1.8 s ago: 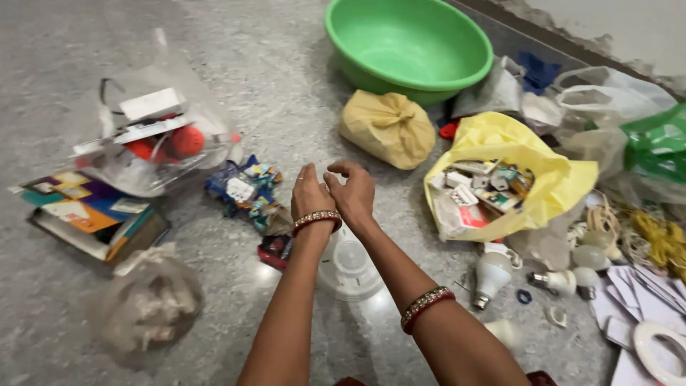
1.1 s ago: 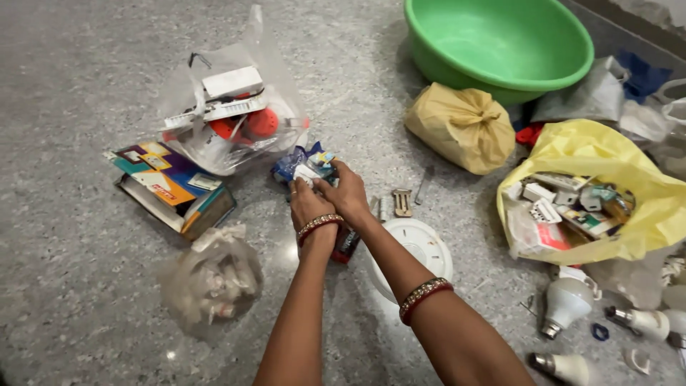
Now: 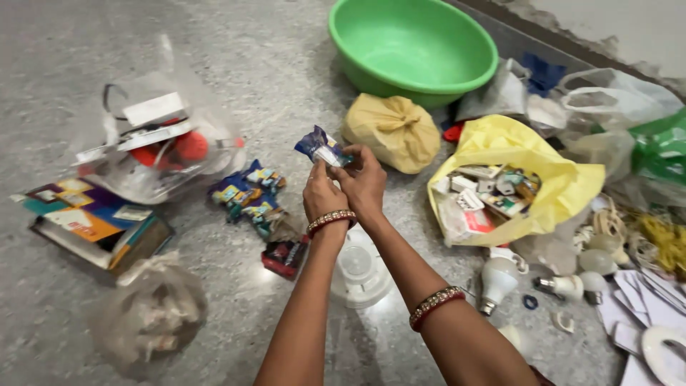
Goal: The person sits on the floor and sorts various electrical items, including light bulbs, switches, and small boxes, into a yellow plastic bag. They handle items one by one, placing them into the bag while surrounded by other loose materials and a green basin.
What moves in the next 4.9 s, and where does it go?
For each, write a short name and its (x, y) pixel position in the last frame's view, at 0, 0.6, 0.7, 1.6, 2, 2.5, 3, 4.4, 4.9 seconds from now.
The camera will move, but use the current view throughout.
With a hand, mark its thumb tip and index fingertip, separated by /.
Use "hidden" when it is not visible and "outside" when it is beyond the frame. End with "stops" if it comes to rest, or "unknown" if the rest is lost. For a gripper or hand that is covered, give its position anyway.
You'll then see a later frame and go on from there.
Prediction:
blue packet with white label: (324, 150) (435, 162) (459, 170) (496, 189) (502, 191) (494, 200) stops
left hand: (330, 180)/(321, 159) (433, 192)/(427, 171) (452, 196)/(452, 178) (493, 213)/(491, 200) (485, 205)/(484, 189) (432, 193)/(428, 181) (349, 196)/(341, 180) (267, 221)/(260, 210) (269, 220)/(260, 202)
right hand: (334, 169)/(346, 152) (439, 183)/(455, 172) (462, 187)/(478, 178) (505, 209)/(520, 195) (499, 197)/(514, 187) (439, 187)/(448, 182) (352, 185)/(358, 181) (277, 206)/(278, 199) (286, 203)/(279, 194)

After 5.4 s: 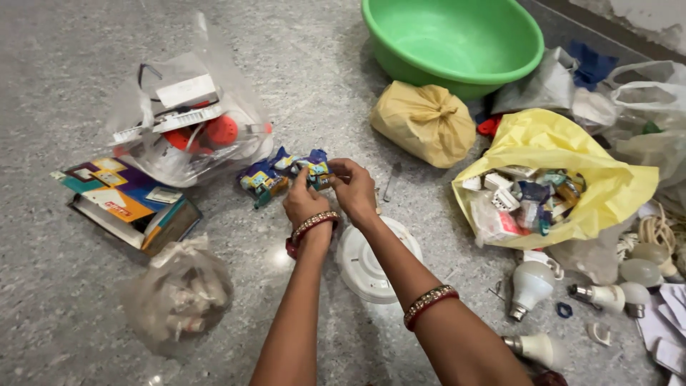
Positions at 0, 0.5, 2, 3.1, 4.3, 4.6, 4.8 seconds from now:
blue and yellow packet: (315, 169) (366, 162) (569, 186) (554, 176) stops
left hand: (311, 189)/(305, 165) (355, 183)/(354, 155) (546, 206)/(556, 176) (542, 201)/(541, 167) (392, 179)/(383, 156) (359, 178)/(348, 157) (340, 182)/(327, 164)
right hand: (331, 178)/(329, 165) (383, 168)/(380, 155) (594, 200)/(594, 191) (565, 189)/(583, 182) (403, 160)/(410, 155) (364, 161)/(370, 155) (342, 164)/(347, 156)

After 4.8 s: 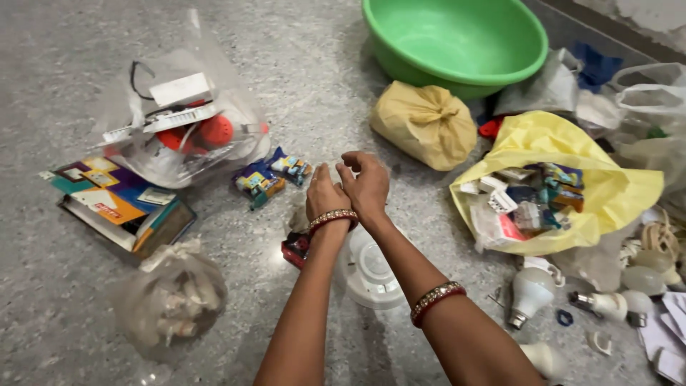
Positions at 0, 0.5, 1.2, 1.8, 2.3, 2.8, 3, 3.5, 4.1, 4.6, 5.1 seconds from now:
blue and yellow packet: (289, 166) (289, 166) (292, 158) (339, 143) (429, 152) (501, 177) (516, 184) (515, 187) (508, 185) stops
left hand: (337, 184)/(324, 165) (313, 178)/(302, 174) (310, 178)/(295, 164) (352, 174)/(342, 152) (433, 187)/(426, 159) (500, 212)/(496, 185) (508, 218)/(505, 193) (504, 217)/(500, 193) (502, 217)/(501, 196) (487, 207)/(489, 192) (407, 191)/(403, 170)
right hand: (339, 166)/(345, 158) (309, 168)/(313, 157) (310, 169)/(306, 152) (356, 157)/(356, 143) (446, 171)/(449, 156) (520, 198)/(525, 184) (535, 204)/(540, 191) (531, 210)/(535, 202) (525, 209)/(531, 202) (501, 198)/(509, 193) (417, 179)/(422, 174)

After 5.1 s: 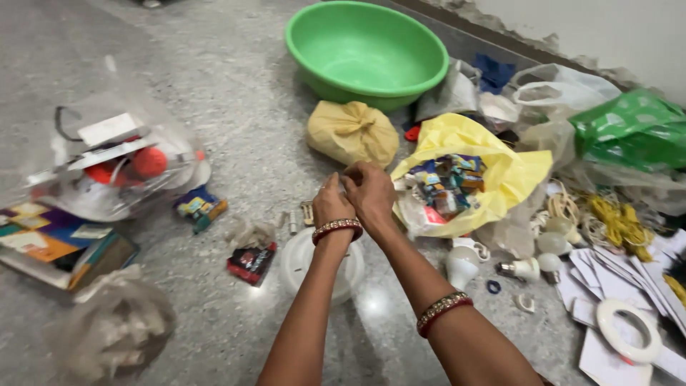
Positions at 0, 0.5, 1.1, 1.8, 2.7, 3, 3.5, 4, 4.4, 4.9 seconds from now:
blue, yellow and orange packet: (200, 207) (200, 207) (200, 207) (196, 204) (251, 179) (289, 168) (380, 153) (445, 161) (448, 163) (443, 163)
left hand: (341, 192)/(335, 174) (274, 197)/(266, 181) (219, 208)/(199, 201) (216, 217)/(188, 207) (266, 200)/(245, 184) (302, 191)/(281, 173) (387, 180)/(371, 160) (446, 191)/(434, 166) (447, 194)/(434, 169) (440, 191)/(432, 170)
right hand: (345, 179)/(348, 174) (271, 184)/(278, 178) (215, 205)/(223, 190) (211, 214)/(207, 196) (268, 186)/(266, 177) (307, 175)/(304, 166) (397, 166)/(397, 158) (461, 175)/(462, 168) (463, 176)/(461, 169) (448, 179)/(456, 162)

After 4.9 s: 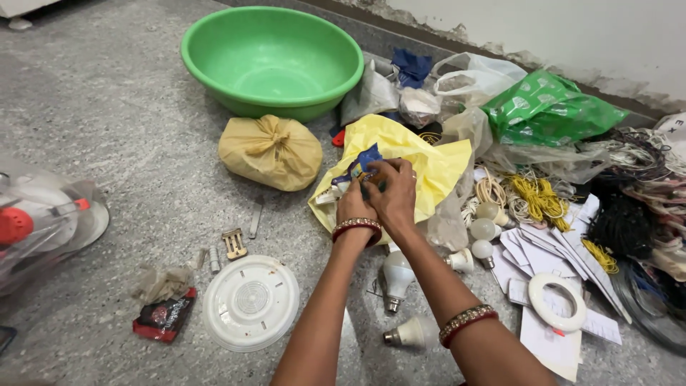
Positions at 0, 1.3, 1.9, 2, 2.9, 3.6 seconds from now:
open yellow plastic bag: (390, 172) (390, 172) (389, 172) (389, 173) (383, 177) (376, 174)
left hand: (367, 196)/(356, 176) (360, 202)/(348, 183) (359, 203)/(349, 187) (360, 203)/(350, 186) (343, 197)/(339, 182) (333, 184)/(332, 174)
right hand: (368, 185)/(373, 167) (384, 192)/(391, 184) (378, 205)/(399, 190) (382, 209)/(403, 192) (388, 195)/(397, 196) (396, 195)/(411, 192)

